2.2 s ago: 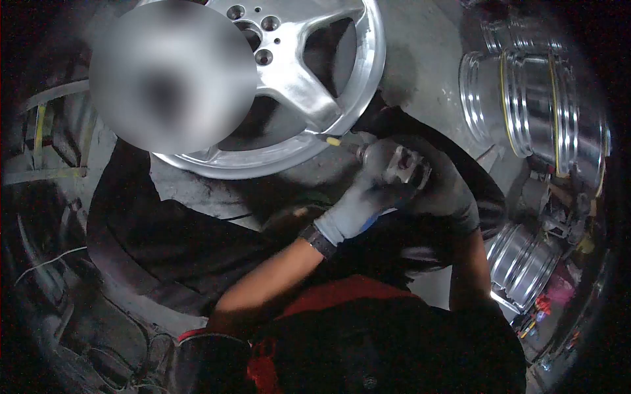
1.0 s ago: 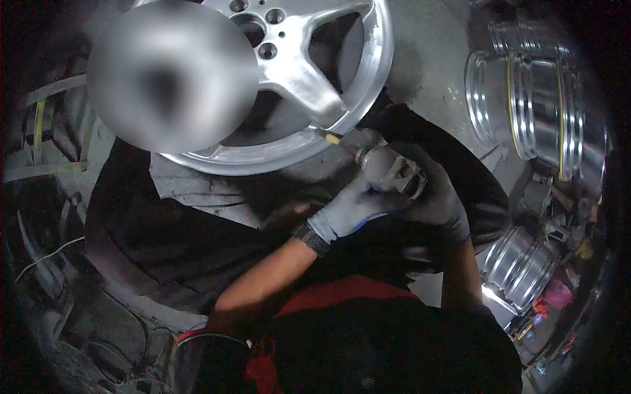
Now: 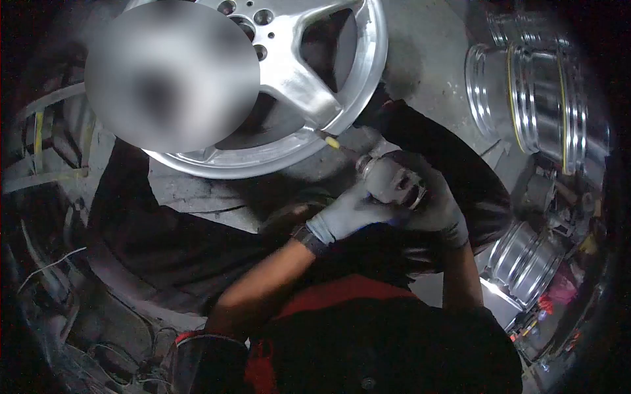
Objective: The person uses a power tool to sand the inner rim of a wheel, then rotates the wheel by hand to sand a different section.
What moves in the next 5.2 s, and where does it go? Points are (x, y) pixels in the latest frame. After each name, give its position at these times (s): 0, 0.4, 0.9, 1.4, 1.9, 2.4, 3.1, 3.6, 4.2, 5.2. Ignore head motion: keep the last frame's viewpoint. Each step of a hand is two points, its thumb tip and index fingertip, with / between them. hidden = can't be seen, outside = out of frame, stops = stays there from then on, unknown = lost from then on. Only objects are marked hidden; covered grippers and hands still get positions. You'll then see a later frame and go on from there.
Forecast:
green angle grinder with sanding bit: (392, 182) (383, 184) (384, 184) (387, 178) (382, 181) (377, 184) (394, 177) (373, 185) (377, 184) (371, 188)
left hand: (393, 212)/(395, 179) (387, 215)/(392, 178) (387, 215)/(392, 180) (392, 207)/(396, 179) (385, 214)/(388, 179) (382, 218)/(384, 185) (395, 208)/(399, 177) (377, 217)/(381, 186) (380, 215)/(382, 180) (376, 220)/(380, 182)
right hand: (389, 215)/(393, 153) (383, 215)/(387, 153) (382, 213)/(388, 155) (385, 208)/(387, 148) (384, 210)/(383, 152) (381, 211)/(381, 156) (390, 210)/(396, 146) (376, 216)/(378, 151) (374, 212)/(380, 154) (370, 220)/(374, 158)

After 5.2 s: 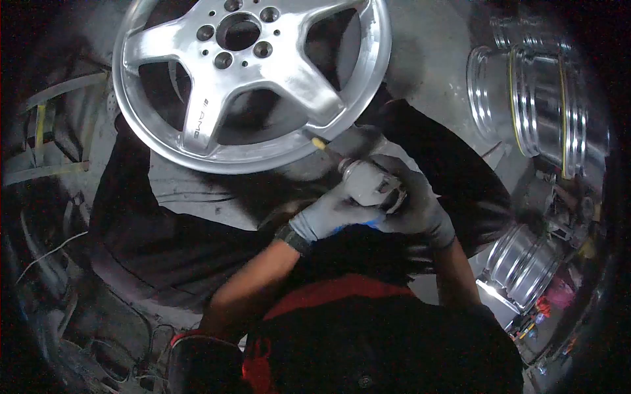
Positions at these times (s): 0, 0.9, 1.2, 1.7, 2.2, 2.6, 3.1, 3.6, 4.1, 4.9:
green angle grinder with sanding bit: (373, 185) (357, 186) (369, 176) (359, 171) (353, 162) (332, 174) (313, 187) (321, 185) (310, 179) (319, 186)
left hand: (377, 217)/(381, 180) (363, 215)/(370, 180) (368, 205)/(377, 183) (356, 196)/(367, 172) (347, 194)/(358, 168) (337, 194)/(352, 166) (325, 204)/(336, 181) (345, 210)/(353, 192) (330, 198)/(345, 187) (347, 206)/(352, 190)
right hand: (371, 217)/(376, 155) (359, 224)/(357, 157) (367, 207)/(372, 146) (359, 204)/(359, 137) (357, 202)/(354, 132) (344, 201)/(334, 136) (329, 219)/(318, 150) (328, 210)/(320, 136) (314, 209)/(313, 136) (330, 211)/(324, 143)

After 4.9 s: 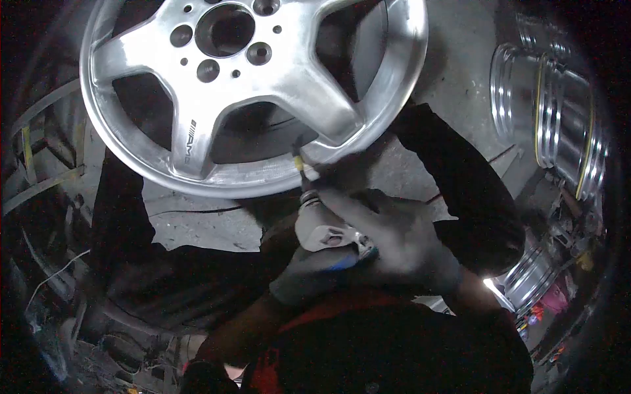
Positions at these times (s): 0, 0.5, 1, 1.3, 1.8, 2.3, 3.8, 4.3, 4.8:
green angle grinder with sanding bit: (329, 232) (318, 230) (310, 229) (309, 234) (308, 239) (327, 236) (333, 245) (350, 243) (353, 245)
left hand: (358, 253)/(365, 228) (352, 263)/(357, 232) (321, 245)/(341, 217) (333, 257)/(343, 232) (333, 256)/(345, 244) (349, 257)/(358, 241) (348, 264)/(359, 238) (366, 263)/(377, 236) (367, 269)/(377, 240)
right hand: (341, 266)/(338, 191) (327, 268)/(325, 184) (326, 265)/(313, 186) (319, 272)/(314, 194) (325, 271)/(314, 194) (340, 269)/(335, 197) (341, 277)/(333, 207) (362, 275)/(346, 206) (362, 274)/(353, 210)

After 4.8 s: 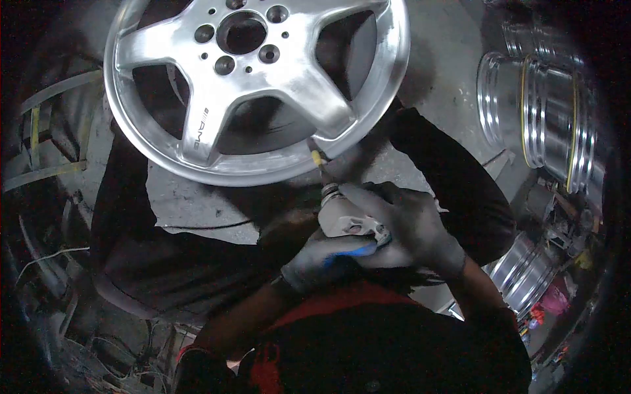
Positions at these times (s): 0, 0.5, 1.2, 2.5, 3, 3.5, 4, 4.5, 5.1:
green angle grinder with sanding bit: (350, 222) (348, 220) (350, 229) (351, 225) (359, 219) (354, 215) (334, 217) (320, 217) (297, 223)
left hand: (364, 245)/(372, 219) (362, 241)/(372, 218) (324, 216)/(358, 202) (324, 189)/(356, 191) (320, 180)/(355, 180) (318, 176)/(353, 174) (298, 178)/(339, 175) (287, 179)/(330, 176) (264, 189)/(307, 179)
right hand: (359, 252)/(349, 184) (358, 253)/(348, 185) (355, 252)/(343, 191) (359, 247)/(350, 188) (357, 244)/(351, 176) (354, 241)/(347, 171) (340, 242)/(332, 169) (327, 241)/(318, 167) (311, 245)/(295, 173)

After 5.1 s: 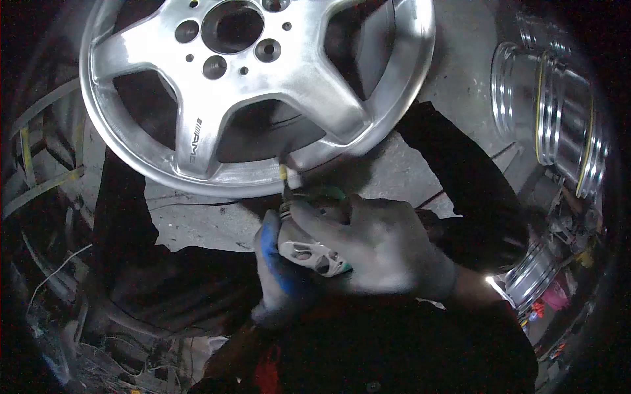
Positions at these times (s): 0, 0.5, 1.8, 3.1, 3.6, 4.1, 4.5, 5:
green angle grinder with sanding bit: (309, 250) (328, 244) (326, 251) (338, 251) (312, 258) (323, 261) (357, 252) (358, 257)
left hand: (270, 209)/(318, 196) (286, 199)/(334, 187) (289, 212)/(333, 199) (303, 214)/(341, 205) (276, 223)/(312, 209) (293, 224)/(331, 208) (332, 222)/(361, 211) (334, 237)/(362, 219)
right hand: (323, 273)/(305, 201) (339, 268)/(328, 194) (338, 270)/(327, 207) (352, 267)/(332, 218) (327, 277)/(305, 225) (336, 277)/(318, 225) (366, 269)/(352, 223) (367, 277)/(355, 229)

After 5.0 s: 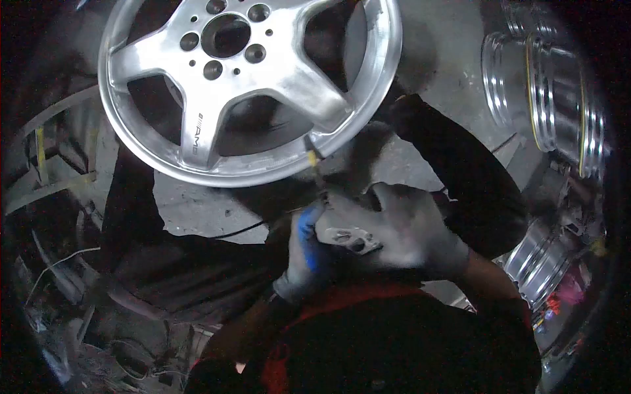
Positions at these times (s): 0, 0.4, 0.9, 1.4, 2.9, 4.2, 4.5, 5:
green angle grinder with sanding bit: (344, 232) (315, 249) (333, 246) (412, 202) (403, 239) (359, 268) (346, 275) (349, 263)
left hand: (318, 211)/(348, 197) (286, 218)/(321, 203) (302, 215)/(334, 202) (382, 264)/(362, 193) (417, 170)/(434, 148) (363, 231)/(383, 196) (362, 243)/(380, 217) (353, 234)/(378, 203)
right hand: (356, 255)/(337, 201) (334, 266)/(305, 224) (348, 267)/(328, 215) (396, 245)/(430, 138) (453, 187)/(434, 159) (405, 243)/(374, 214) (402, 243)/(366, 217) (391, 235)/(380, 196)

